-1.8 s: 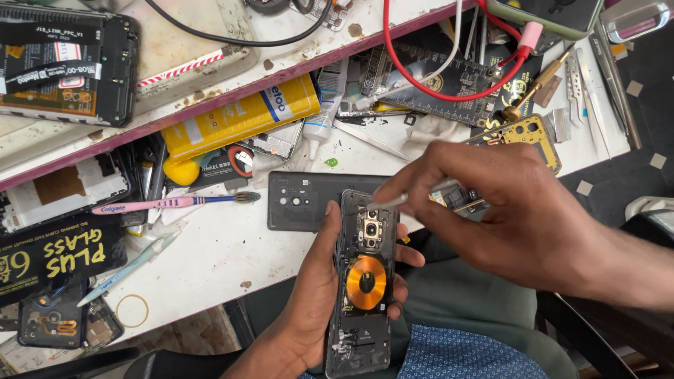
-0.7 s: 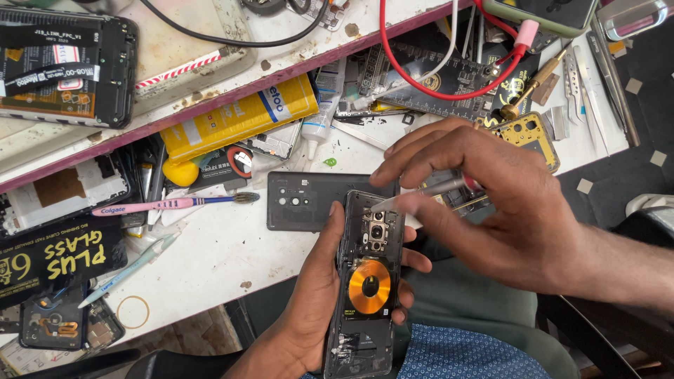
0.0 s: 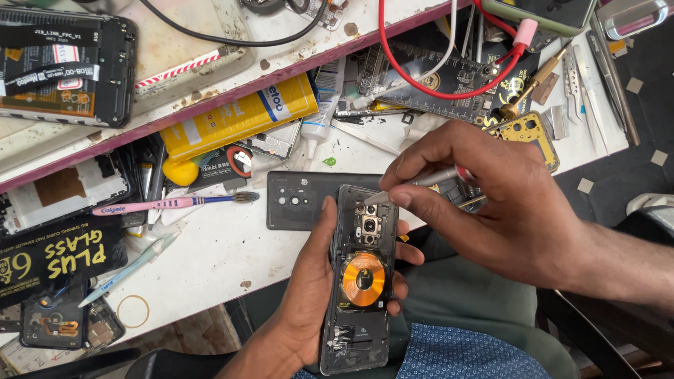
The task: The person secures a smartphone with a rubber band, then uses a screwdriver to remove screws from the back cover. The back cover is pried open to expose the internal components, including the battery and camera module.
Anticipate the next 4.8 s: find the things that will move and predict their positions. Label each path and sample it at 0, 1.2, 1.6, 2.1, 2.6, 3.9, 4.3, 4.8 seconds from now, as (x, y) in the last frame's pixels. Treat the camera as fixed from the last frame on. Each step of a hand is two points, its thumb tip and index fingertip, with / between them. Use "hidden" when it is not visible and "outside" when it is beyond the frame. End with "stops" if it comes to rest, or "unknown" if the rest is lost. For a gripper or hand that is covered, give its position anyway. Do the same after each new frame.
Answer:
opened black smartphone: (359, 280) (354, 276) (355, 276) (356, 276) (352, 274) (328, 268) (324, 260) (323, 254)
silver screwdriver with red cap: (421, 183) (418, 186) (406, 198) (410, 179) (419, 190) (404, 173) (394, 181) (390, 181)
black inner cover with copper charging coil: (365, 258) (360, 254) (360, 254) (361, 253) (358, 252) (328, 242) (324, 235) (324, 230)
left hand: (322, 201)/(401, 227) (315, 197)/(395, 221) (319, 199)/(394, 225) (316, 199)/(395, 221) (313, 196)/(394, 221) (261, 201)/(348, 202) (258, 197)/(342, 189) (262, 190)/(344, 188)
right hand: (404, 202)/(407, 173) (407, 208)/(406, 179) (414, 223)/(387, 193) (422, 198)/(401, 168) (421, 210)/(399, 188) (414, 187)/(402, 161) (406, 195)/(388, 171) (400, 200)/(380, 173)

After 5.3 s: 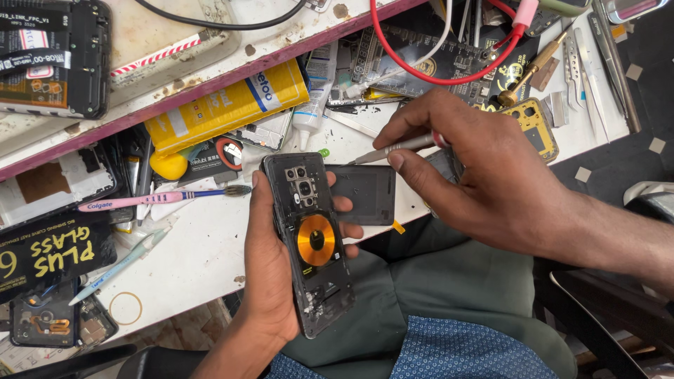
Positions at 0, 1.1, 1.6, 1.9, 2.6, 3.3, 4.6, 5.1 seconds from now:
opened black smartphone: (310, 243) (323, 249) (331, 253) (335, 254) (345, 264) (352, 266) (353, 264) (345, 261)
silver screwdriver with red cap: (398, 148) (379, 208) (387, 220) (393, 222) (394, 223) (399, 214) (399, 218) (411, 205)
black inner cover with copper charging coil: (313, 220) (328, 228) (335, 232) (337, 232) (346, 242) (352, 242) (354, 241) (346, 237)
left hand: (250, 177)/(329, 181) (271, 181)/(356, 191) (278, 185)/(357, 190) (276, 189)/(355, 190) (290, 194)/(373, 205) (296, 193)/(375, 208) (301, 192)/(387, 225) (288, 187)/(371, 200)
right hand: (398, 166)/(397, 133) (392, 223)/(389, 200) (382, 241)/(401, 212) (387, 236)/(418, 220) (388, 262)/(395, 228) (386, 229)/(379, 202) (406, 243)/(388, 218) (403, 219)/(402, 187)

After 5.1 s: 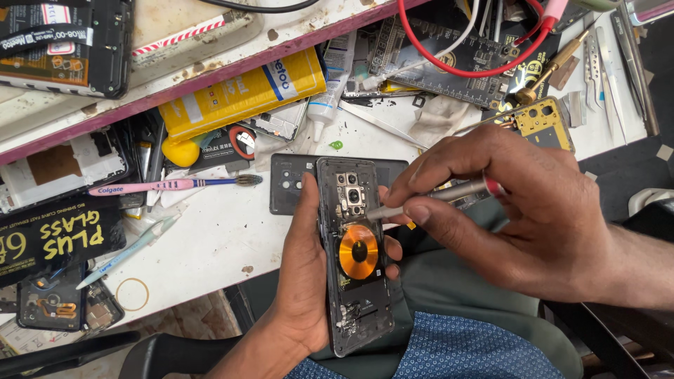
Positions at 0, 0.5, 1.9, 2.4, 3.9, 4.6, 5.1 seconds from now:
opened black smartphone: (355, 256) (325, 239) (329, 235) (323, 231) (302, 222) (305, 222) (317, 227)
silver screwdriver with red cap: (432, 200) (433, 148) (438, 148) (443, 158) (358, 214) (369, 246) (362, 247)
black inner cover with copper charging coil: (356, 232) (327, 216) (330, 212) (321, 210) (297, 202) (309, 206) (323, 210)
left hand: (299, 179)/(383, 195) (253, 173)/(352, 169) (257, 169)/(358, 167) (243, 167)/(359, 157) (200, 162)/(330, 137) (210, 171)/(331, 143) (240, 179)/(338, 156)
right hand: (422, 214)/(423, 181) (421, 152)/(431, 126) (422, 146)/(434, 121) (424, 160)/(439, 138) (415, 275)/(377, 211) (399, 261)/(371, 239) (389, 265)/(363, 234)

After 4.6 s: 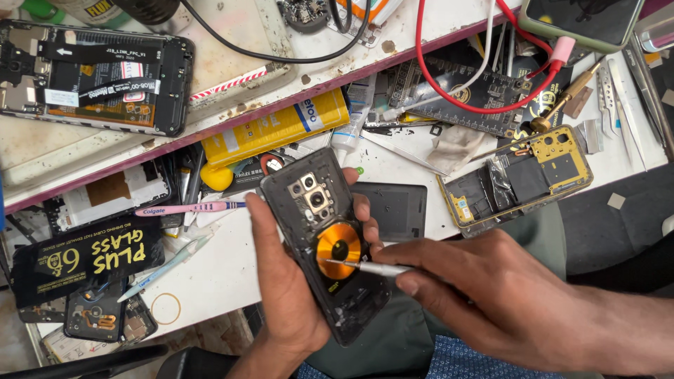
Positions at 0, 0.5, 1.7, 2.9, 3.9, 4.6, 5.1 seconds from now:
opened black smartphone: (326, 246) (337, 251) (343, 255) (341, 255) (345, 258) (263, 246) (201, 267)
silver screwdriver with red cap: (384, 270) (378, 270) (373, 298) (403, 292) (469, 183) (501, 149) (443, 163)
black inner cover with copper charging coil: (330, 232) (342, 235) (349, 238) (357, 238) (451, 271) (461, 235) (369, 218)
left hand: (244, 200)/(350, 175) (269, 208)/(356, 186) (275, 215)/(359, 195) (308, 209)/(356, 188) (296, 202)/(382, 188) (195, 196)/(300, 174) (102, 231)/(222, 190)
right hand: (413, 285)/(386, 263) (404, 289)/(379, 258) (377, 320)/(366, 276) (395, 309)/(404, 279) (483, 206)/(456, 201) (502, 177)/(484, 176) (409, 192)/(403, 170)

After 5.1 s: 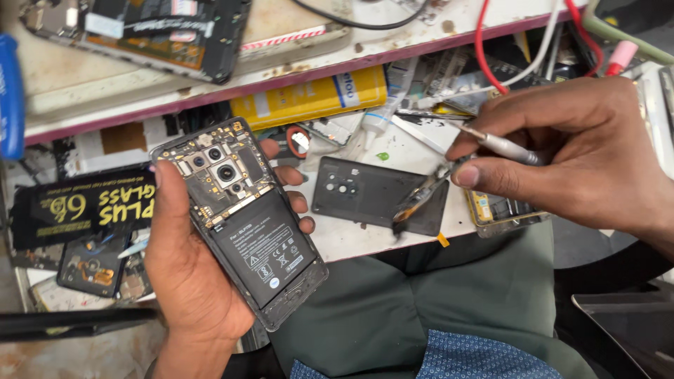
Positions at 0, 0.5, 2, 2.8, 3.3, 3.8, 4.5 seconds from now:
opened black smartphone: (240, 223) (185, 243) (259, 242) (327, 244) (370, 244) (378, 250) (337, 202)
silver screwdriver with red cap: (508, 148) (416, 153) (396, 160) (450, 137) (463, 195) (539, 139) (449, 205)
black inner cover with copper charging coil: (423, 195) (342, 197) (334, 198) (354, 156) stops
left hand: (148, 169)/(268, 148) (69, 212)/(194, 168) (180, 186)/(274, 171) (256, 177)/(365, 175) (310, 176)/(411, 182) (316, 183)/(417, 192) (231, 160)/(334, 135)
right hand: (465, 174)/(460, 152) (394, 167)/(401, 183) (384, 172)/(388, 173) (436, 148)/(428, 125) (458, 209)/(442, 177) (494, 142)/(500, 129) (409, 266)/(400, 233)

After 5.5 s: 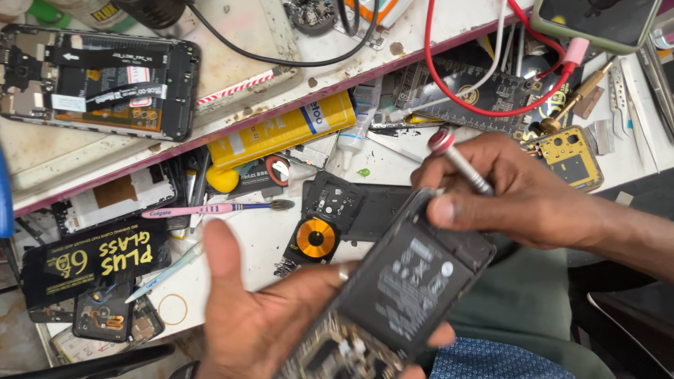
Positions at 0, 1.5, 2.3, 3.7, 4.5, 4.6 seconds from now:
opened black smartphone: (390, 295) (367, 303) (364, 295) stops
silver screwdriver with red cap: (463, 166) (433, 230) (415, 203) (427, 204) (437, 196) (433, 197)
left hand: (199, 233)/(410, 271) (289, 238)/(385, 229) (292, 222)/(376, 219) (305, 223)/(393, 225) (297, 221)/(385, 220) (297, 221)/(385, 221)
right hand: (438, 215)/(434, 224) (441, 245)/(463, 224) (413, 250)/(426, 195) (434, 224)/(413, 192) (427, 210)/(432, 175) (422, 216)/(425, 180)

